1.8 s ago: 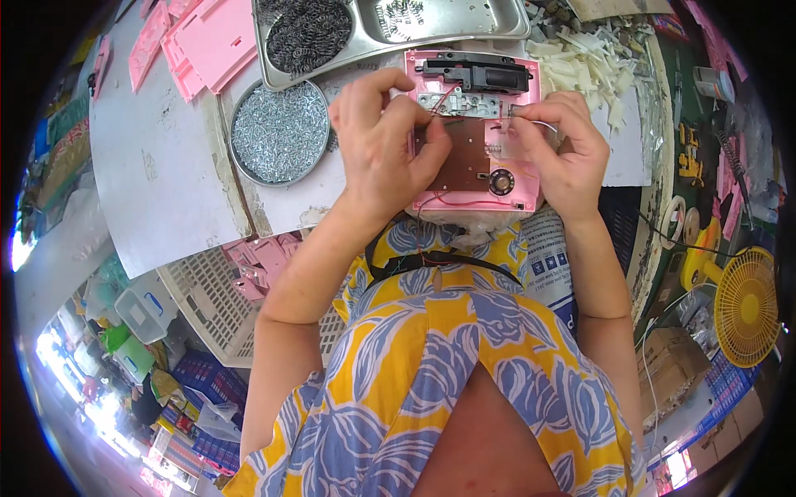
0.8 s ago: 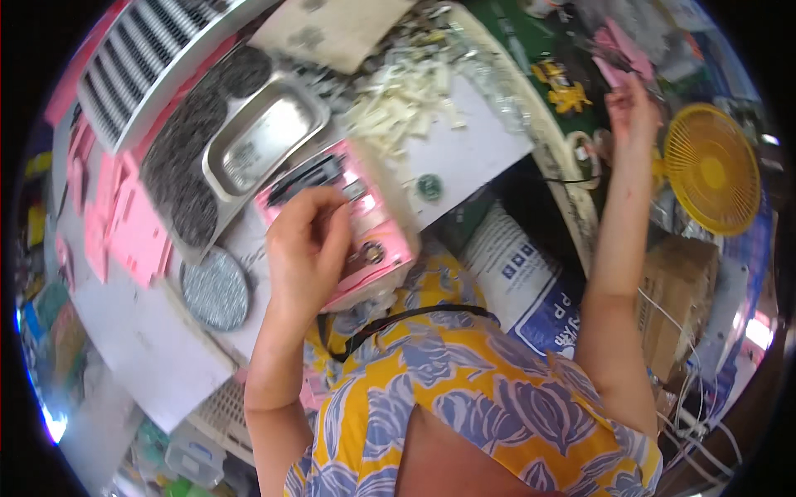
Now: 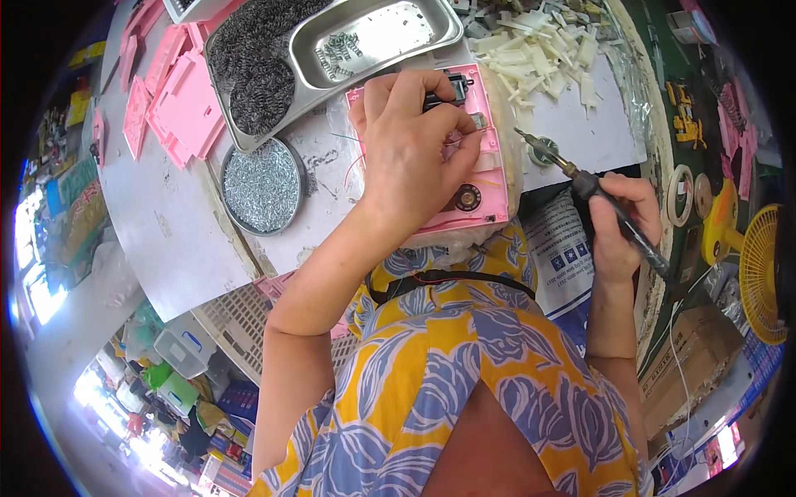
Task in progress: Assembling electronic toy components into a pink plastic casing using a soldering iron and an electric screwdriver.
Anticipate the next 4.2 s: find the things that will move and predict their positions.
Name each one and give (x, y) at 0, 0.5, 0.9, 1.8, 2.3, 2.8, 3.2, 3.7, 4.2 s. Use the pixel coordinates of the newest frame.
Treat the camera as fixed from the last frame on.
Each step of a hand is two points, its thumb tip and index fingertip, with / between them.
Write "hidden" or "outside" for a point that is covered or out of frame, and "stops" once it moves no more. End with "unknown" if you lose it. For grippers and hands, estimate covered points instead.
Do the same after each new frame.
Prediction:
black-handled soldering iron: (599, 196) (570, 183) (552, 195) (557, 191) (578, 185) (569, 178) (554, 176) (550, 178) (575, 175)
right hand: (592, 197)/(606, 180) (558, 194)/(575, 173) (544, 201)/(562, 185) (550, 200)/(568, 181) (570, 194)/(589, 177) (563, 187)/(581, 169) (549, 187)/(566, 167) (546, 188)/(561, 168) (568, 185)/(587, 163)

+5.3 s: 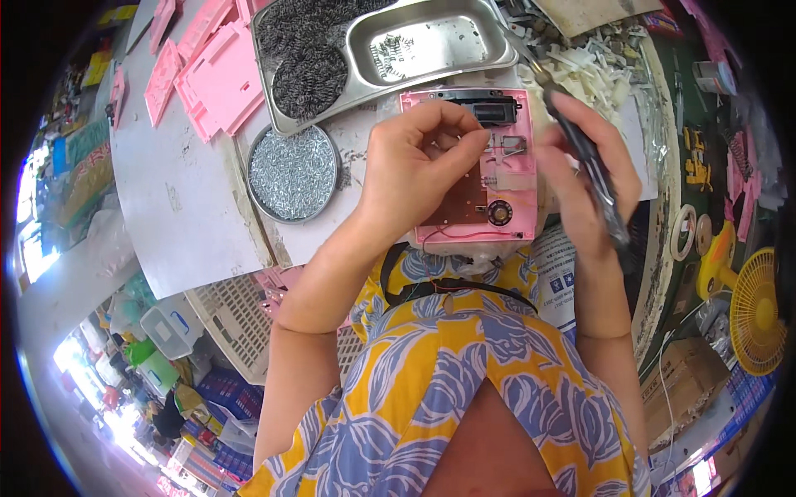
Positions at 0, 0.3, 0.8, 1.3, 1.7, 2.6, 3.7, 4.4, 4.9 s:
black-handled soldering iron: (573, 134) (535, 120) (549, 128) (597, 173) (573, 196) (572, 193) (566, 180) (572, 172) (585, 186)
thin red wire: (488, 133) (493, 139) (496, 116) (478, 125) (480, 123) (480, 124) (479, 125) hidden hidden
left hand: (479, 139)/(475, 128) (486, 145)/(483, 138) (485, 132)/(477, 131) (472, 136)/(458, 135) (473, 138)/(458, 139) (472, 137)/(459, 138) stops
right hand: (539, 149)/(551, 97) (499, 141)/(502, 82) (517, 138)/(526, 95) (587, 189)/(604, 160) (562, 208)/(573, 185) (562, 208)/(570, 186) (554, 191)/(558, 170) (561, 186)/(564, 161) (581, 200)/(586, 175)

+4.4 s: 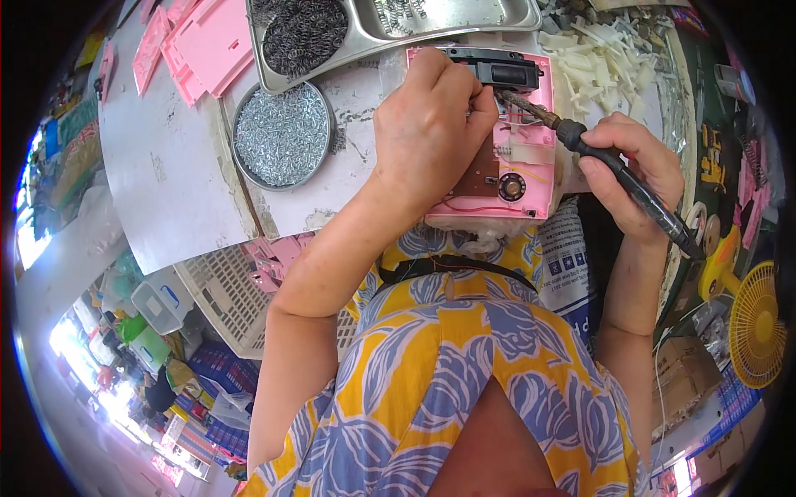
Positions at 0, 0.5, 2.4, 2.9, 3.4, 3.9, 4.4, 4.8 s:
black-handled soldering iron: (595, 150) (609, 168) (663, 207) (577, 152) (572, 139) (575, 159) (618, 252) (603, 244)
thin yellow wire: hidden hidden (532, 166) (524, 159) (524, 161) (527, 162) (521, 177) (521, 179)
left hand: (485, 94)/(471, 96) (484, 93)/(471, 96) (512, 167)/(513, 159) (506, 163)/(502, 156) (506, 165)/(501, 157) (509, 166)/(507, 156) (511, 172)/(516, 163) (511, 172)/(515, 165)
right hand: (581, 164)/(587, 138) (603, 182)/(611, 155) (652, 224)/(670, 199) (536, 177)/(565, 132) (531, 166)/(561, 118) (544, 178)/(570, 142) (611, 258)/(622, 238) (594, 256)/(605, 232)

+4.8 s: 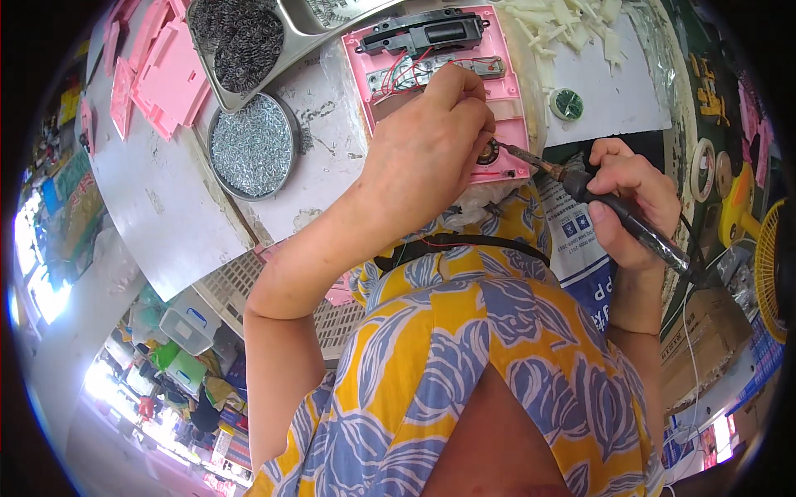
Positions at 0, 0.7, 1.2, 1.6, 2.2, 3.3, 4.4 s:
black-handled soldering iron: (597, 195) (606, 195) (619, 199) (603, 196) (599, 190) hidden hidden
left hand: (483, 135)/(484, 126) (483, 132)/(484, 126) (476, 139)/(488, 128) (474, 141)/(488, 125) (473, 143)/(488, 125) (470, 140)/(471, 118) (454, 93)/(468, 66)
right hand: (589, 210)/(596, 181) (604, 205)/(609, 178) (614, 211)/(623, 181) (597, 213)/(603, 185) (598, 203)/(601, 176) unknown

